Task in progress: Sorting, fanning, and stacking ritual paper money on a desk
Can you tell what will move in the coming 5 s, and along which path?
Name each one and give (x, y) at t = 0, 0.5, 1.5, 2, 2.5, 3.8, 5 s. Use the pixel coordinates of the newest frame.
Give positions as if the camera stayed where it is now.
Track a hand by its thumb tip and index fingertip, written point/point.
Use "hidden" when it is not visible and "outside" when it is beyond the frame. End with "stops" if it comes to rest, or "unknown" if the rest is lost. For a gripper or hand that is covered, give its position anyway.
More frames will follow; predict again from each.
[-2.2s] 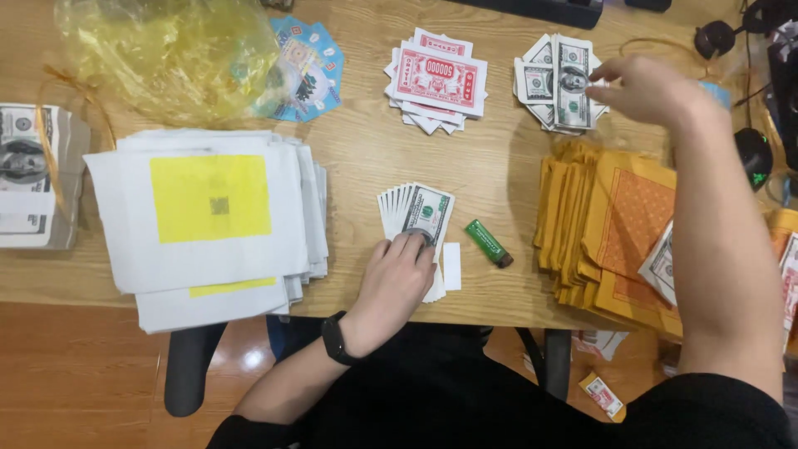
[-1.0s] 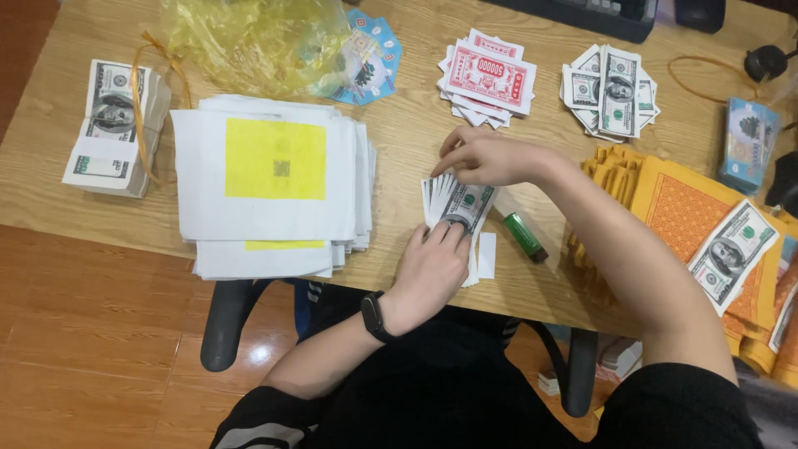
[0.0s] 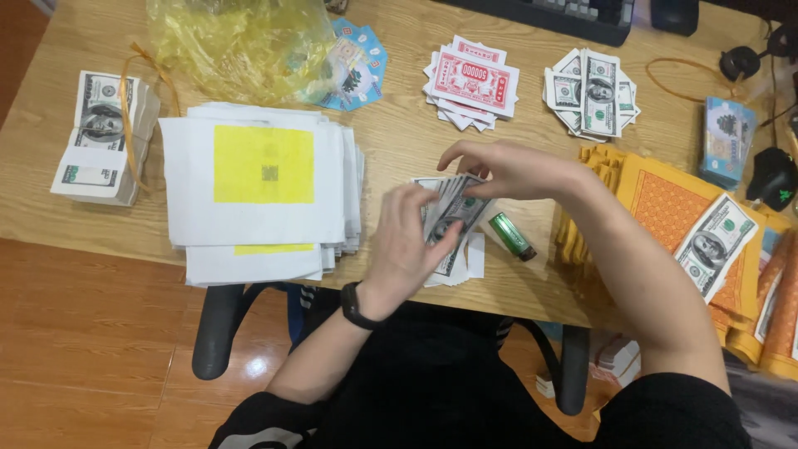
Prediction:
thick stack of imitation dollar bills: (443, 249) (443, 249) (443, 249) (443, 249) (443, 249) (450, 194) (689, 205)
small bunch of imitation dollar bills: (453, 215) (457, 195) (519, 169) (610, 85) (592, 95) stops
flat set of imitation dollar bills: (714, 247) (714, 247) (714, 247) (714, 247) (714, 247) (725, 245) (742, 248)
left hand: (455, 226)/(436, 193) (473, 230)/(499, 184) (477, 226)/(492, 194) (462, 214)/(476, 194) (461, 232)/(455, 236) (440, 200)/(436, 184) (671, 208)/(697, 157)
right hand: (468, 200)/(442, 171) (547, 167)/(537, 165) (595, 134)/(581, 125) (668, 64)/(663, 67) (621, 29)/(603, 27) (717, 188)/(768, 190) (698, 240)/(779, 198)

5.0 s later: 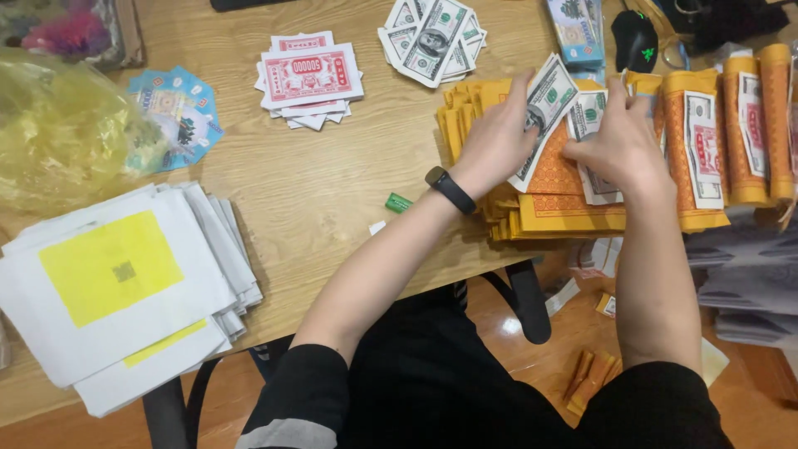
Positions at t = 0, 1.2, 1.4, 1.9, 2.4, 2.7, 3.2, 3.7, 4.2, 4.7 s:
green lighter: (401, 203) (401, 203) (401, 208) (371, 208) (332, 224) (336, 245) (322, 232) (328, 260) (325, 240) (306, 233)
thick stack of imitation dollar bills: (541, 121) (303, 168) (290, 205) (317, 210) (332, 205) (332, 220) (340, 209) (352, 225) (356, 214) (358, 207)
flat set of imitation dollar bills: (595, 146) (528, 144) stops
left hand: (530, 130)/(531, 71) (267, 135)/(314, 101) (221, 176)/(289, 150) (288, 194)/(333, 161) (290, 195)/(339, 160) (291, 206)/(342, 160) (295, 192)/(334, 165) (302, 191)/(343, 165) (279, 220)/(312, 200) (272, 231)/(306, 209)
right hand: (564, 150)/(617, 79) (415, 194)/(409, 177) (399, 227)/(397, 199) (366, 214)/(362, 195) (328, 225)/(332, 209) (345, 248)/(328, 239) (331, 245)/(324, 223) (334, 244)/(328, 243) (340, 239)/(320, 228) (310, 244)/(312, 225)

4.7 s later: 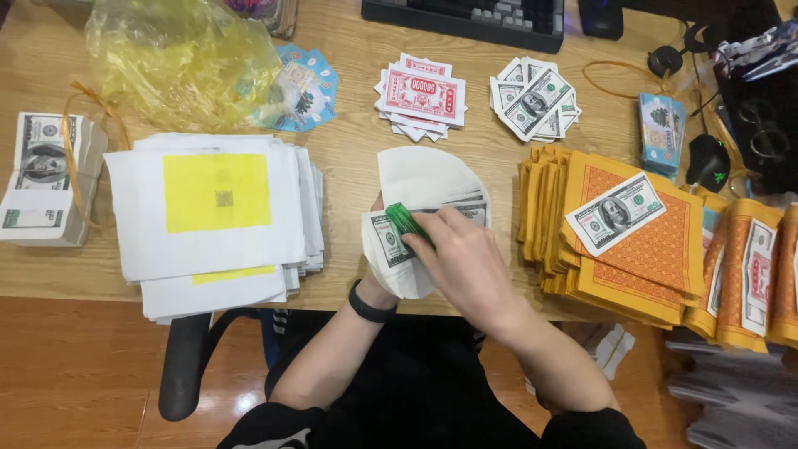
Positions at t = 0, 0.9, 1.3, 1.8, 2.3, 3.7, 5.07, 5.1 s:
green lighter: (407, 223) (419, 235) (411, 223) (410, 252) (414, 218) (422, 263) (411, 256) (412, 257)
thick stack of imitation dollar bills: (425, 222) (413, 233) (414, 219) (417, 229) (403, 226) (411, 232) stops
left hand: (345, 216)/(381, 208) (341, 223)/(378, 216) (336, 218)/(375, 211) (333, 214)/(374, 207) (332, 213)/(374, 206) (325, 211)/(368, 205) (313, 214)/(357, 206) (315, 211)/(359, 204)
right hand: (407, 234)/(412, 219) (437, 233)/(427, 220) (423, 234)/(421, 219) (435, 251)/(423, 241) (422, 232)/(415, 215) (436, 255)/(435, 253) (430, 246)/(416, 244) (429, 246)/(419, 243)

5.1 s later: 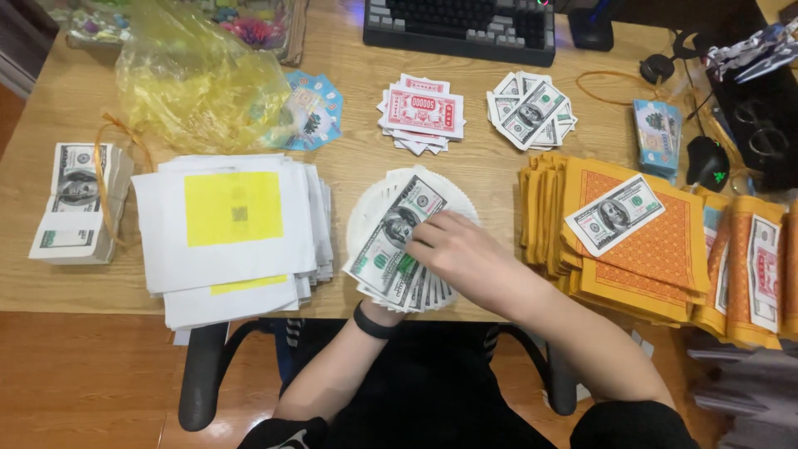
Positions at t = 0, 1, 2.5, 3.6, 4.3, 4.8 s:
green lighter: (408, 262) (424, 220) (476, 219) (479, 224) stops
thick stack of imitation dollar bills: (410, 238) (424, 214) (400, 251) (393, 251) stops
left hand: (317, 226)/(359, 219) (405, 231)/(404, 217) (401, 259)/(407, 246) (416, 260)/(408, 267) (416, 254)/(406, 266) (421, 256)/(412, 259)
right hand: (423, 252)/(414, 250) (415, 238)/(423, 216) (455, 242)/(459, 233) (437, 263)/(434, 259) (445, 266)/(444, 258) (438, 243)/(438, 239)

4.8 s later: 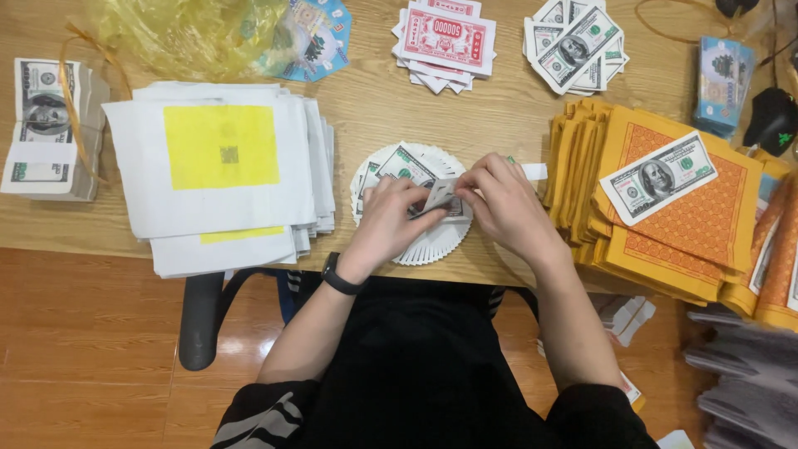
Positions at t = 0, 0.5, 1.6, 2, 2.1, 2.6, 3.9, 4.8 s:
small bunch of imitation dollar bills: (424, 200) (425, 198) (425, 195) (443, 187) (453, 210) (452, 258) (383, 229) (390, 204)
left hand: (442, 207)/(431, 209) (435, 205)/(421, 215) (438, 207)/(426, 201) (449, 228)/(457, 188) (453, 231)/(450, 181) (461, 248)/(479, 229) (440, 259)/(404, 185) (421, 213)/(406, 154)
right hand: (461, 193)/(462, 188) (465, 214)/(468, 209) (456, 189)/(456, 178) (441, 217)/(445, 203) (470, 207)/(467, 189) (462, 228)/(453, 217) (438, 227)/(427, 202) (415, 288)/(436, 234)

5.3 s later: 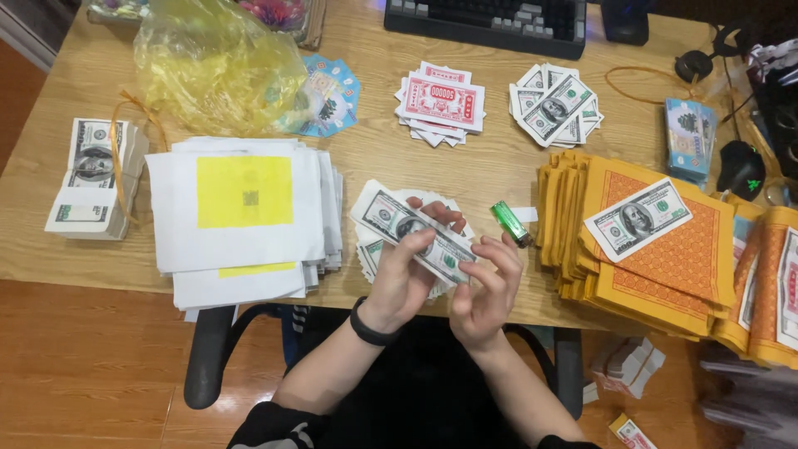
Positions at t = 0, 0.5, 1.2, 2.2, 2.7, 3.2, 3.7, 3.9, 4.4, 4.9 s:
small bunch of imitation dollar bills: (414, 232) (424, 224) (408, 216) (571, 78) (556, 97) stops
left hand: (436, 238)/(420, 199) (434, 224)/(437, 185) (402, 192)/(421, 154) (408, 209)/(417, 183) (440, 257)/(437, 239) (434, 241)/(436, 233) (442, 277)/(438, 237) (440, 267)/(440, 235) (450, 254)/(442, 218) (431, 250)/(441, 221)
right hand: (455, 285)/(463, 263) (474, 272)/(466, 249) (438, 287)/(443, 242) (603, 89)/(612, 95) (604, 78)/(613, 83) (469, 211)/(469, 186) (464, 258)/(472, 238) (463, 250)/(472, 229) (470, 234)/(476, 213) (458, 205)/(466, 187)

